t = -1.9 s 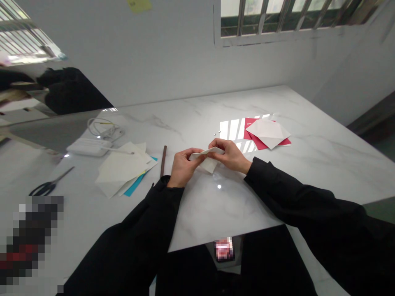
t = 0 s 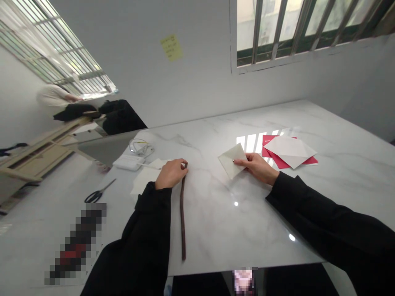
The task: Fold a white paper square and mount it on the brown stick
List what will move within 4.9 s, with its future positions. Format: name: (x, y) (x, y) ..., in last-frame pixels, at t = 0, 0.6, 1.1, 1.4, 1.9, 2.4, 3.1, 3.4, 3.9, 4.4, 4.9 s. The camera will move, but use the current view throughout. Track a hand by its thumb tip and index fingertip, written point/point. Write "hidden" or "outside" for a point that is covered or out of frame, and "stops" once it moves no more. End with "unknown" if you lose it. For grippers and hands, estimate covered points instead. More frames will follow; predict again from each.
white paper square: (233, 160) (236, 163) (241, 169) (240, 171) (241, 164) (236, 164) (235, 157) (231, 158) (223, 154) (213, 149) (222, 134)
brown wooden stick: (183, 211) (221, 212) (203, 208) (214, 216) (216, 220) (217, 227) (232, 228) (224, 223) (228, 223) (236, 205) (240, 184)
small metal thumbtack: hidden hidden hidden hidden hidden hidden hidden hidden (225, 154) (214, 149) (223, 135)
left hand: (185, 170)/(187, 165) (233, 169)/(231, 153) (226, 167)/(232, 157) (232, 173)/(236, 161) (234, 176)/(238, 163) (233, 172)/(235, 160) (234, 163)/(236, 154) (231, 161)/(234, 156) (224, 157)/(223, 155) (216, 154)/(212, 155) (230, 162)/(232, 158)
right hand: (233, 161)/(231, 161) (237, 164)/(233, 163) (240, 170)/(242, 168) (239, 172)/(240, 169) (238, 170)/(238, 169) (236, 166)/(230, 162) (236, 159)/(232, 155) (234, 160)/(230, 154) (232, 159)/(234, 141) (221, 190)/(228, 193) (227, 166)/(234, 174)

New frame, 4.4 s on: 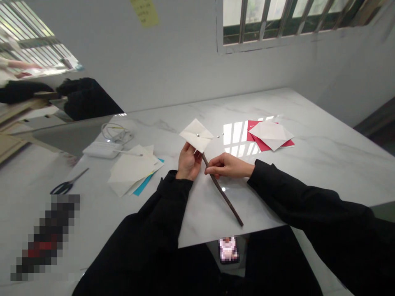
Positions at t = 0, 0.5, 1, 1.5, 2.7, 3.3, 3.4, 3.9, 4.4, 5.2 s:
white paper square: (197, 135) (206, 120) (208, 123) (210, 123) (219, 127) (218, 126) (218, 126) (217, 127) stops
brown wooden stick: (219, 187) (223, 168) (217, 174) (214, 175) (203, 177) (203, 176) (203, 176) (201, 177) stops
small metal thumbtack: (198, 135) (207, 120) (209, 124) (212, 124) (219, 128) stops
left hand: (200, 140)/(197, 142) (215, 147)/(217, 144) (214, 148)/(215, 147) (215, 149)/(215, 148) (214, 152)/(216, 151) stops
right hand: (205, 175)/(213, 178) (211, 152)/(219, 160) (226, 130)/(224, 131) (230, 127)/(225, 135) (238, 120)/(235, 138) (237, 122)/(233, 132) (236, 122)/(233, 124) (239, 120)/(237, 137) (240, 119)/(233, 124) (236, 123)/(236, 114)

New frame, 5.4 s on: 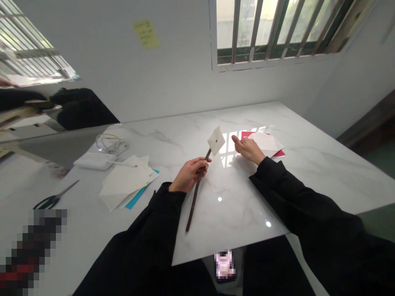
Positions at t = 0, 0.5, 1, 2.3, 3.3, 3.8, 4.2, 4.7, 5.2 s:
white paper square: (216, 141) (185, 128) (193, 146) (203, 155) (209, 156) (214, 149) (213, 153) (210, 155) (209, 155)
brown wooden stick: (197, 187) (205, 170) (215, 181) (220, 207) (216, 212) (219, 188) stops
small metal thumbtack: (217, 141) (186, 129) (194, 146) (203, 155) (210, 156) (215, 149) (212, 153) (211, 155) (209, 156)
left hand: (210, 162)/(212, 162) (198, 152)/(197, 149) (187, 152)/(187, 150) (201, 155)/(205, 152) (202, 156)/(203, 155) (194, 160)/(197, 152) (210, 159)/(210, 154) stops
right hand: (231, 136)/(236, 153) (212, 158)/(210, 170) (207, 180)/(212, 186) (212, 155)/(209, 158) (213, 157)/(210, 156) (218, 152)/(217, 148) (216, 154)/(215, 147) (213, 157)/(212, 150) (213, 159)/(212, 152)

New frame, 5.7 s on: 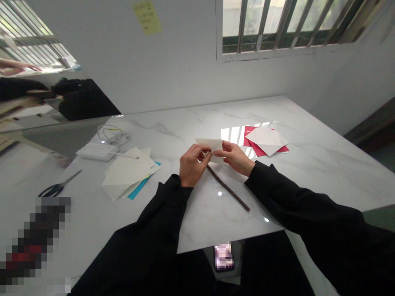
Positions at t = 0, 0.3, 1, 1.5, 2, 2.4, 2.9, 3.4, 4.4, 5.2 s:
white paper square: (210, 150) (210, 150) (221, 140) (226, 135) (214, 146) (210, 144) (210, 147) (208, 149) (207, 155) (209, 148)
left hand: (211, 154)/(210, 152) (210, 153)/(210, 151) (209, 153)/(210, 152) (207, 141)/(210, 134) (210, 148)/(200, 131) (202, 137)/(203, 144) (202, 137)/(200, 143) (207, 146)/(203, 143) (201, 137)/(200, 143) (192, 134)/(193, 144)
right hand: (213, 154)/(212, 147) (213, 154)/(212, 147) (225, 139)/(228, 138) (230, 132)/(233, 131) (218, 144)/(221, 137) (219, 144)/(221, 136) (215, 151)/(218, 130) (217, 154)/(212, 139) (214, 157)/(219, 123) (224, 137)/(223, 140)

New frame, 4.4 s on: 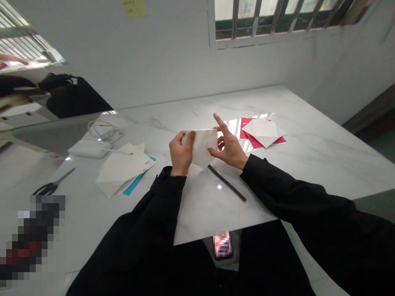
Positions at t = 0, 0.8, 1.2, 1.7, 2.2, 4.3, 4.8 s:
white paper square: (201, 149) (203, 142) (203, 141) (191, 138) hidden hidden hidden
left hand: (194, 130)/(194, 137) (184, 128)/(186, 138) (188, 129)/(185, 138) (172, 132)/(172, 139) unknown
right hand: (209, 151)/(213, 116) (218, 130)/(218, 133) (210, 140)/(208, 143) (207, 147)/(208, 146) (208, 147)/(205, 146) (237, 134)/(239, 128) (238, 134)/(240, 124)

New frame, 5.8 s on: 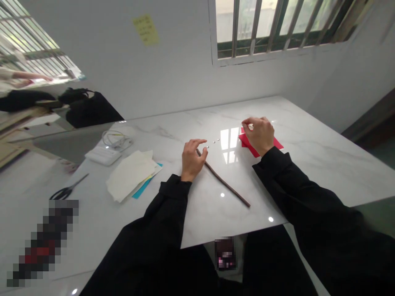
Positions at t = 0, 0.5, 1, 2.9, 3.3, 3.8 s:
creased white paper square: (258, 132) (225, 137) (217, 148) (199, 134) (207, 136) (208, 137)
left hand: (204, 147)/(206, 141) (211, 148)/(204, 135) (212, 149)/(209, 141) (197, 146)/(188, 139) (203, 145)/(193, 137) (206, 146)/(202, 141)
right hand: (245, 123)/(243, 125) (241, 121)/(240, 122) (230, 128)/(232, 130) unknown

